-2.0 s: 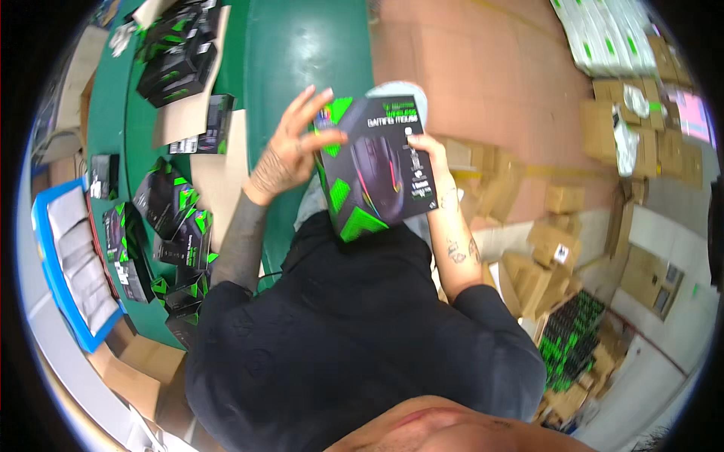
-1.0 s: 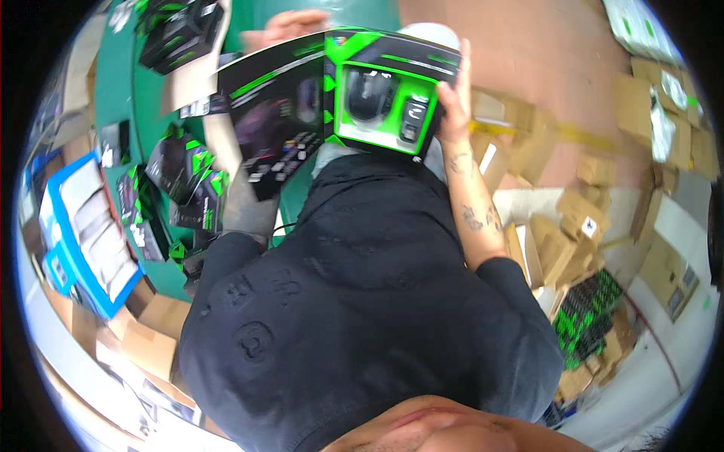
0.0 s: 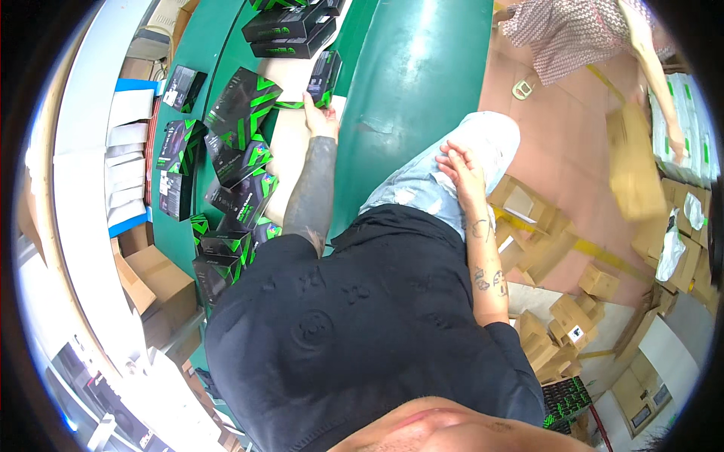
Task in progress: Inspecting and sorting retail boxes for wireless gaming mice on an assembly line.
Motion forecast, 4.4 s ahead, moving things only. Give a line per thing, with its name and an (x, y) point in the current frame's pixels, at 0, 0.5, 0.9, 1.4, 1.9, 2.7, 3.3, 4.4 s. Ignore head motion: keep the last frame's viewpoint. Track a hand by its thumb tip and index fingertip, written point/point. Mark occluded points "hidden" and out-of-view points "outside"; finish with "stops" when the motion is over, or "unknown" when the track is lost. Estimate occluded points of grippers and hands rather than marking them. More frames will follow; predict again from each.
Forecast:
black and green gaming mouse box: (324, 77) (460, 154) (454, 165) (458, 162) (291, 104) (251, 96) stops
black and green gaming mouse box: outside outside outside outside outside outside outside (295, 17)
black and green gaming mouse box: (286, 23) (286, 23) (286, 23) (286, 23) (286, 23) (294, 43) (288, 38) (452, 62)
black and green gaming mouse box: (292, 44) (292, 44) (292, 44) (292, 44) (292, 44) (308, 57) (310, 42) (408, 111)
left hand: (299, 91)/(307, 93) (407, 137)/(409, 122) (451, 121)/(458, 107) (375, 61)/(398, 84) (289, 134)/(293, 125) (297, 61)/(297, 64) (282, 45)/(289, 44) (273, 18)/(276, 19)
right hand: (450, 151)/(445, 141) (522, 148)/(475, 130) (508, 154)/(504, 134) (504, 159)/(510, 129) (450, 140)/(451, 124) (451, 147)/(448, 136) (453, 143)/(447, 137) (459, 76)/(483, 73)

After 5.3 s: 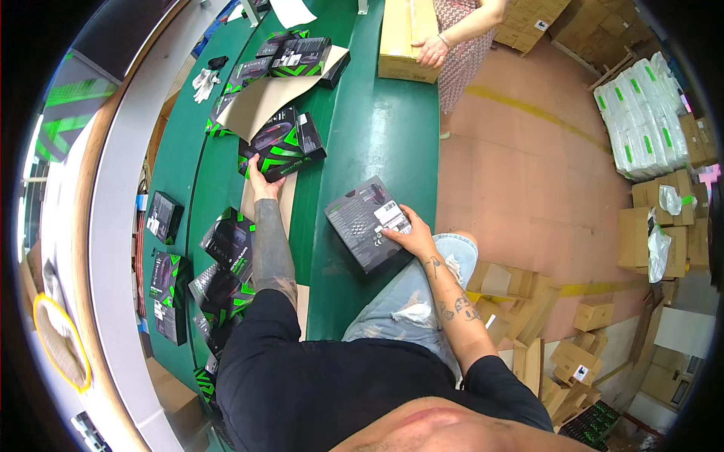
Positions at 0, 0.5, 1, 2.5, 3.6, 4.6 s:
black and green gaming mouse box: (275, 141) (337, 196) (422, 312) (243, 254) stops
black and green gaming mouse box: (303, 145) (379, 223) (360, 260) (360, 260) (407, 328) (377, 342)
black and green gaming mouse box: (369, 221) (381, 287) stops
left hand: (255, 151)/(261, 150) (300, 197)/(300, 186) (381, 259)/(361, 205) (255, 252)/(258, 247) (398, 254)/(389, 222) (345, 270)/(363, 263)
right hand: (386, 230)/(403, 205) (403, 230)/(409, 213) (473, 311)/(456, 253) (403, 262)/(405, 245) (449, 277)/(460, 237) (398, 305)/(379, 273)

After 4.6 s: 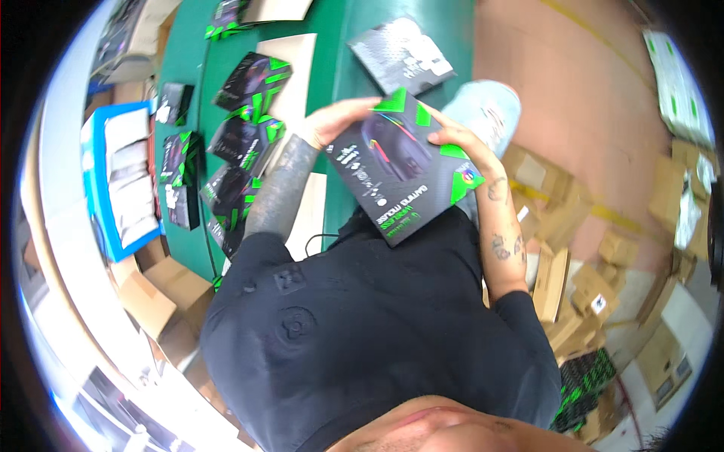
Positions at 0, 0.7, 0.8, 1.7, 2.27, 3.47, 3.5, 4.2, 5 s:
black and green gaming mouse box: (403, 166) (236, 153) stops
black and green gaming mouse box: (402, 56) (403, 57) (399, 59) (423, 128) (432, 137) (203, 184) (204, 199) (226, 233) (226, 233)
black and green gaming mouse box: (403, 47) (403, 47) (403, 47) (403, 47) (403, 47) (399, 51) (399, 50) (407, 53) (446, 93)
left hand: (367, 95)/(389, 96) (339, 125)/(334, 123) (361, 89)/(344, 90) (432, 81)/(431, 74) (406, 60)/(424, 79) (172, 199)/(177, 192) (171, 215)/(176, 208) (312, 61)/(289, 43) (260, 48)/(304, 64)
right hand: (429, 132)/(407, 104) (425, 71)/(455, 64) (422, 76)/(445, 66) (469, 84)/(461, 73) (492, 106)/(481, 94) (393, 92)/(423, 51) (394, 94)/(424, 52) (486, 70)/(419, 50) (513, 124)/(484, 65)

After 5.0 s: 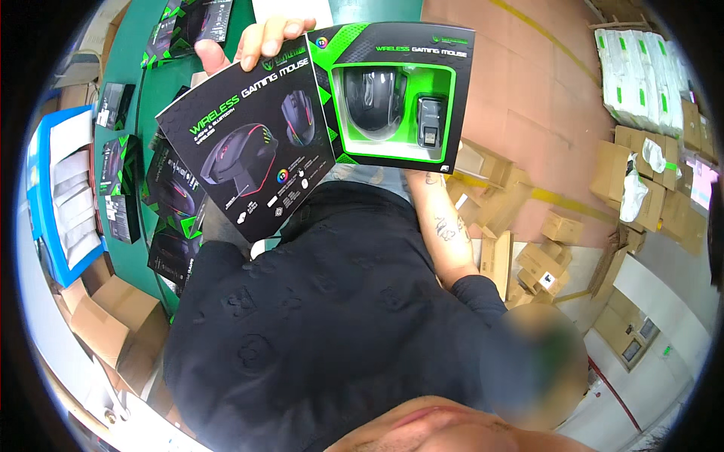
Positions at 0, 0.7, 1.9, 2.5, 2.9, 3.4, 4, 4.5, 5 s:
black and green gaming mouse box: (391, 98) (150, 255) (163, 269) stops
black and green gaming mouse box: hidden hidden (260, 20) (356, 106) (367, 106) (264, 78) (239, 97) stops
black and green gaming mouse box: hidden hidden (162, 62) (162, 62) (162, 62) (162, 62) (176, 67) (165, 67) (215, 20)
left hand: (203, 53)/(246, 70) (117, 238)/(123, 230) (239, 62)/(235, 48) (344, 49)/(346, 40) (183, 55)/(226, 61) (248, 47)/(246, 36) (177, 78)/(165, 89) (161, 80)/(163, 79) (208, 80)/(213, 58)
right hand: (457, 125)/(429, 67) (346, 109)/(336, 112) (362, 73)/(361, 58) (405, 108)/(416, 73) (415, 129)/(441, 76) (354, 129)/(358, 106) (367, 120)/(361, 112) (380, 109)/(367, 106) (370, 91)/(369, 75)

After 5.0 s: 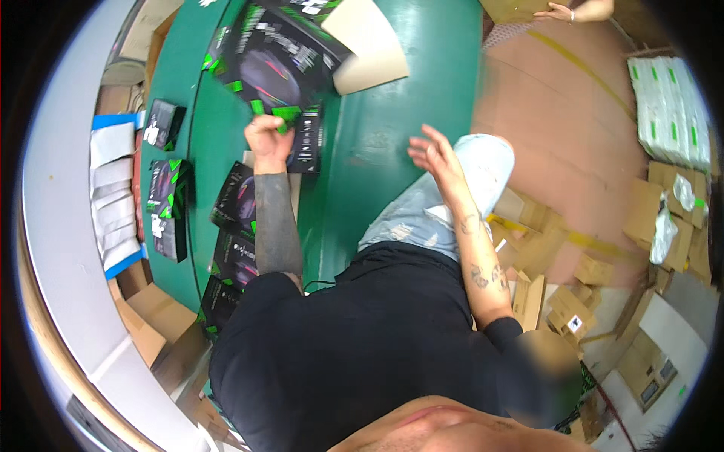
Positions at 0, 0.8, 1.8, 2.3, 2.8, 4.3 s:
black and green gaming mouse box: (281, 59) (443, 186) (280, 159) (277, 165) stops
black and green gaming mouse box: (217, 51) (217, 51) (217, 51) (224, 62) (258, 30) (354, 197)
left hand: (271, 117)/(274, 93) (273, 82)/(326, 85) (271, 135)/(244, 122) (218, 72)/(222, 82) (251, 89)/(249, 83) (334, 138)/(319, 103)
right hand: (433, 147)/(430, 127) (455, 178)/(475, 140) (395, 180)/(394, 166) (393, 177)/(390, 169) (413, 161)/(405, 152) (434, 174)/(428, 148)

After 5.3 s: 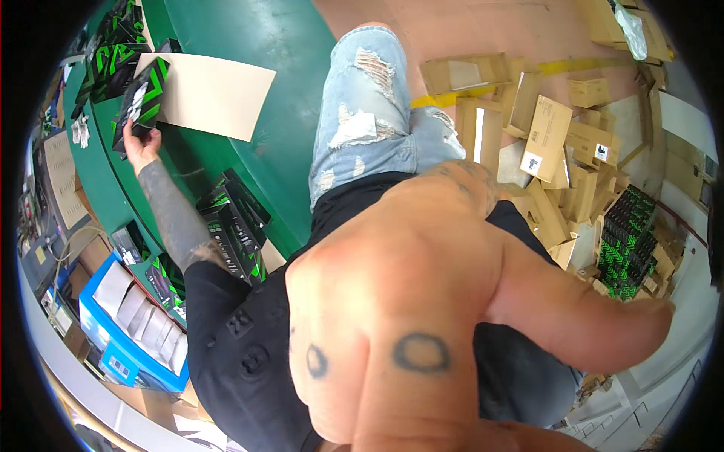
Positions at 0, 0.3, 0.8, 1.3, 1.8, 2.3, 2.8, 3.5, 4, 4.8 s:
black and green gaming mouse box: (141, 104) (149, 92) (308, 123) (278, 164) (203, 269) (215, 311) stops
black and green gaming mouse box: (113, 62) (113, 62) (113, 62) (113, 62) (113, 62) (113, 62) (78, 118) (266, 87) (339, 103) (319, 118)
left hand: (130, 117)/(135, 118) (163, 142)/(144, 147) (287, 80)/(262, 48) (130, 159)/(177, 151) (185, 247)/(185, 234) (146, 161)/(144, 163) (131, 86)/(134, 87) (254, 158)/(243, 106) (255, 91)/(259, 61) (221, 98)/(196, 77)
right hand: (535, 345)/outside (304, 116)/(251, 98) (375, 83)/(367, 33) (378, 98)/(372, 31) (313, 120)/(307, 89) (327, 122)/(321, 106) (326, 122)/(318, 113) (367, 54)/(343, 20) (382, 100)/(379, 31) (381, 72)/(356, 36)

